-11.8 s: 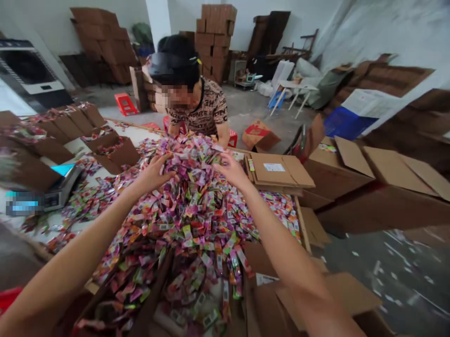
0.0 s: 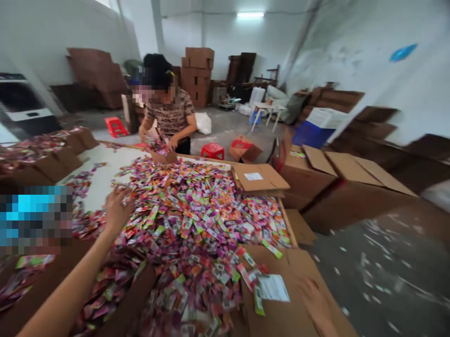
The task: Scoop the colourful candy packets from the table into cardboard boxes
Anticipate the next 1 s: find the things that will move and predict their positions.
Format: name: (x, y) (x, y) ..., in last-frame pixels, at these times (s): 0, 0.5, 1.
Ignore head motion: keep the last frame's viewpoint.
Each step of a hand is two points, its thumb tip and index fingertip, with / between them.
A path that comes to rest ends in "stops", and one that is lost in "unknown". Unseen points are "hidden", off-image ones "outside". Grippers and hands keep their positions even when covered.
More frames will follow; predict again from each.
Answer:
cardboard box with white label: (288, 295) (285, 298) (325, 300)
right hand: (296, 282)/(291, 275) (319, 289)/(329, 298) (366, 266)/(354, 268)

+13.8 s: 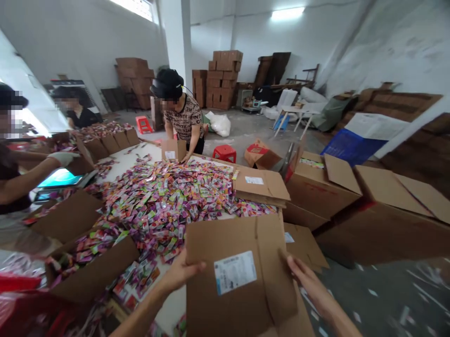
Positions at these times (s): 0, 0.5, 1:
cardboard box with white label: (239, 274) (264, 298) (253, 297)
left hand: (207, 267)/(209, 246) outside/(246, 296) outside/(239, 290)

